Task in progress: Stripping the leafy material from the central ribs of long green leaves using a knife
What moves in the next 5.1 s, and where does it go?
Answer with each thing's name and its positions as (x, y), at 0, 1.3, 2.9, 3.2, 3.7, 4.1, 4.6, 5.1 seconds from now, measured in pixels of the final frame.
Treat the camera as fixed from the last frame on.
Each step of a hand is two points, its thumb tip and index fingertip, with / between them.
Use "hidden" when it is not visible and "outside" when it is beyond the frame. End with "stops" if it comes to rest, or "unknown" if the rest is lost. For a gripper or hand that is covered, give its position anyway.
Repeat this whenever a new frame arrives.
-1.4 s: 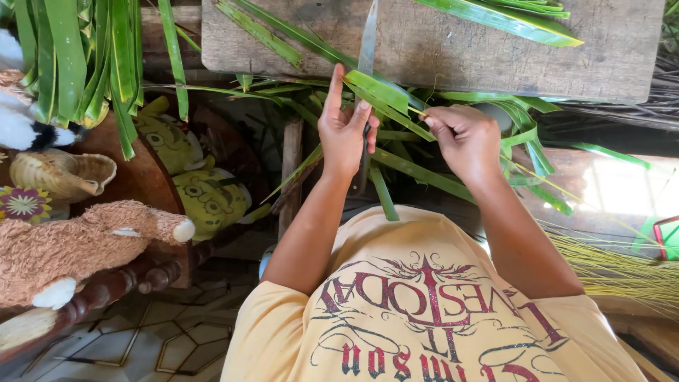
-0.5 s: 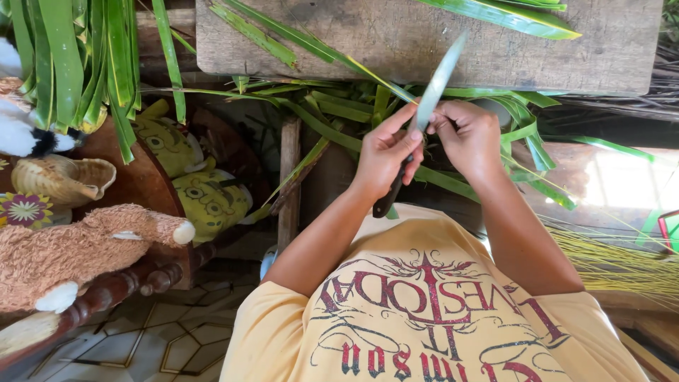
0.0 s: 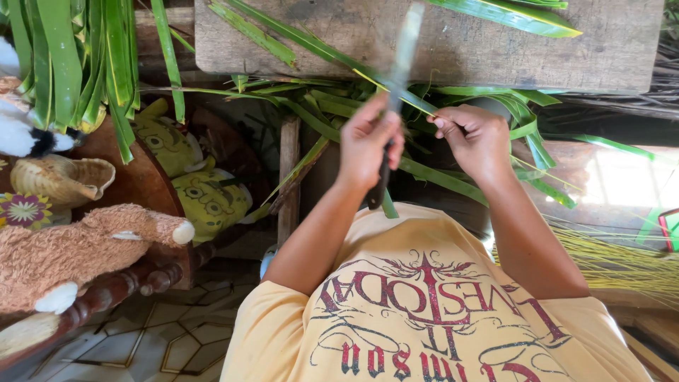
knife with black handle: (395, 101) (537, 180) (445, 108) (420, 95) (395, 99) (387, 96) (375, 92) (374, 90)
bundle of long green leaves: (499, 11) (499, 11) (499, 11) (499, 11) outside outside outside outside
long green leaf with thin rib: (403, 98) (541, 210) hidden hidden hidden hidden hidden hidden
left hand: (394, 115)/(391, 93) (529, 199)/(533, 182) (442, 131)/(431, 70) (421, 121)/(396, 49) (400, 128)/(383, 85) (394, 125)/(376, 85) (386, 118)/(368, 84) (382, 111)/(369, 88)
right hand: (439, 119)/(431, 120) (553, 211)/(547, 208) (476, 119)/(487, 95) (415, 106)/(425, 109) (461, 30)/outside unknown

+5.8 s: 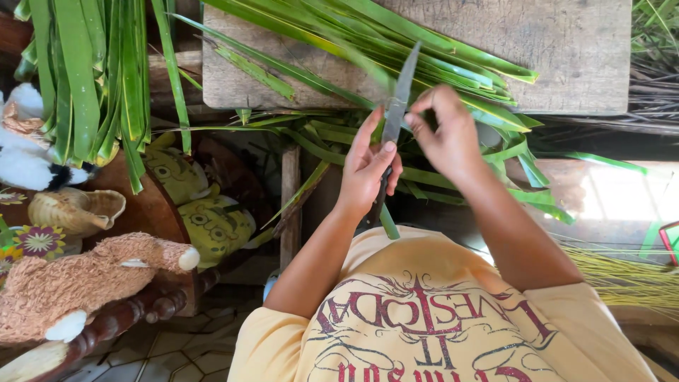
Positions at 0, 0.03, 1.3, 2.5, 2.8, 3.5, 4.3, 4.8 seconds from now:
knife with black handle: (392, 129) (395, 132) (404, 131) (349, 116) (369, 126) (365, 127) (383, 142) (339, 120)
long green leaf with thin rib: (363, 62) (356, 72) (360, 77) (290, 90) (302, 85) (288, 94) (295, 94) (292, 99)
left hand: (390, 145)/(382, 111) (391, 146)/(384, 112) (393, 155)/(390, 129) (353, 138)/(341, 117) (371, 144)/(360, 123) (369, 143)/(357, 123) (385, 151)/(369, 122) (342, 132)/(333, 112)
right hand: (410, 117)/(418, 110) (408, 121)/(416, 116) (414, 142)/(410, 160) (406, 144)/(398, 140) (381, 128)/(376, 126) (380, 129)/(378, 128) (389, 128)/(394, 133) (390, 130)/(386, 132)

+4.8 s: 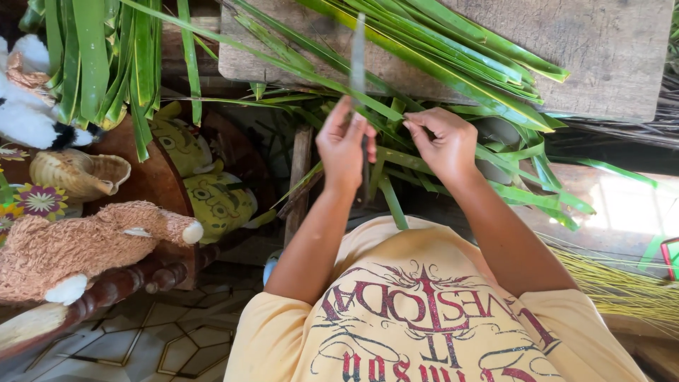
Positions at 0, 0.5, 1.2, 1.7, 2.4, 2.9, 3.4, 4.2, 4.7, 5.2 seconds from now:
knife with black handle: (359, 104) (375, 109) (362, 107) (370, 109) (363, 110) (388, 119) (377, 111) (373, 113) (358, 102) (367, 101)
long green leaf with thin rib: (313, 76) (343, 75) (352, 91) (363, 86) (351, 78) (381, 77) (348, 88) (358, 85) (406, 114) (409, 133)
left hand: (360, 116)/(353, 95) (376, 123)/(364, 98) (363, 118)/(351, 95) (372, 120)/(359, 90) (365, 117)/(354, 89) (388, 132)/(382, 92) (378, 122)/(372, 92) (370, 129)/(341, 94) (359, 114)/(344, 83) (365, 116)/(359, 89)
right hand: (411, 119)/(407, 121) (400, 117)/(391, 118) (390, 114)/(382, 110) (384, 101)/(381, 93) (387, 106)/(388, 104) (402, 90)/(400, 88) (385, 114)/(384, 112) (397, 95)/(390, 93) (427, 135)/(422, 131) (430, 141)/(425, 130)

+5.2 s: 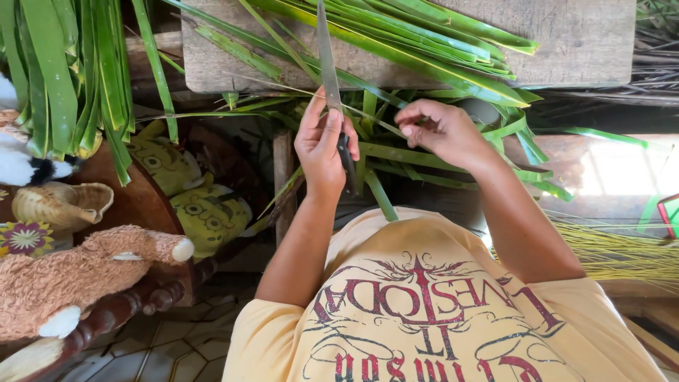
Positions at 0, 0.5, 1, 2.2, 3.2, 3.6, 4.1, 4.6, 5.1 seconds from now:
knife with black handle: (334, 98) (371, 110) (353, 100) (393, 122) (391, 117) (376, 105) (373, 108) (337, 96) (353, 108)
long green leaf with thin rib: (382, 124) (392, 119) (385, 112) (387, 99) (385, 96) (386, 105) (377, 103) (376, 118) (385, 104)
left hand: (335, 113)/(324, 86) (368, 125)/(363, 98) (351, 119)/(342, 91) (389, 137)/(381, 100) (388, 132)/(381, 96) (372, 123)/(363, 91) (370, 125)/(363, 93) (337, 117)/(321, 86) (352, 126)/(323, 89)
right hand: (405, 130)/(398, 119) (400, 135)/(394, 127) (409, 129)/(400, 118) (403, 119)/(395, 120) (403, 107)/(400, 106) (404, 115)/(398, 118) (384, 109)/(379, 113) (390, 125)/(388, 128) (397, 111)/(395, 115)

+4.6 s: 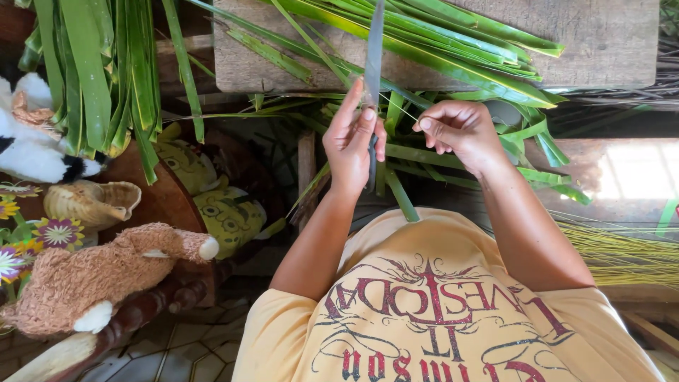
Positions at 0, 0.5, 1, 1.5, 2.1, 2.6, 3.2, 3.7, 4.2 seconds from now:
knife with black handle: (371, 93) (388, 105) (372, 85) (374, 92) (416, 118) (425, 138) (407, 117) (411, 114) (366, 88)
long green leaf with thin rib: (408, 116) (416, 102) (429, 129) (418, 126) (371, 84) (363, 85) (418, 122) (394, 97) (371, 99)
left hand: (371, 114)/(357, 83) (387, 123)/(358, 87) (371, 106)/(360, 74) (373, 110)/(366, 77) (409, 132)/(412, 112) (422, 145)/(416, 113) (402, 129)/(401, 110) (408, 127)/(405, 100) (362, 109)/(355, 83)
right hand: (422, 122)/(419, 126) (429, 109)/(426, 113) (441, 154)/(439, 147) (439, 157)/(437, 159) (436, 142)/(437, 148) (438, 131)/(437, 134) (434, 127)/(431, 130) (422, 124)/(421, 123) (425, 150)/(415, 158)

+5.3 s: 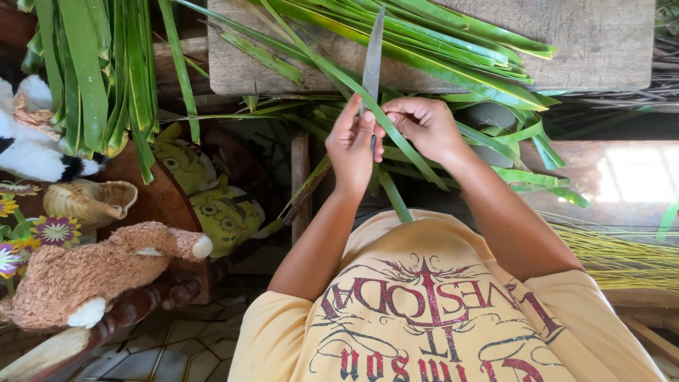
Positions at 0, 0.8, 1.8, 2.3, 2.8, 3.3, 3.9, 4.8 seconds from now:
knife with black handle: (369, 101) (362, 102) (364, 99) (387, 113) (390, 113) (327, 93) (350, 94) (389, 113)
long green leaf with thin rib: (366, 101) (353, 82) (355, 85) (350, 82) (346, 89) (306, 87) (328, 76) (338, 82)
left hand: (369, 117)/(358, 94) (358, 113)/(343, 87) (362, 115)/(351, 86) (386, 127)/(370, 91) (388, 128)/(372, 96) (330, 106)/(311, 81) (350, 111)/(338, 85) (386, 126)/(384, 102)
right hand: (387, 112)/(380, 107) (408, 116)/(401, 118) (418, 124)/(412, 131) (415, 126)/(408, 134) (416, 131)/(408, 137) (427, 142)/(418, 141) (425, 137)/(418, 140) (419, 133)/(410, 138)

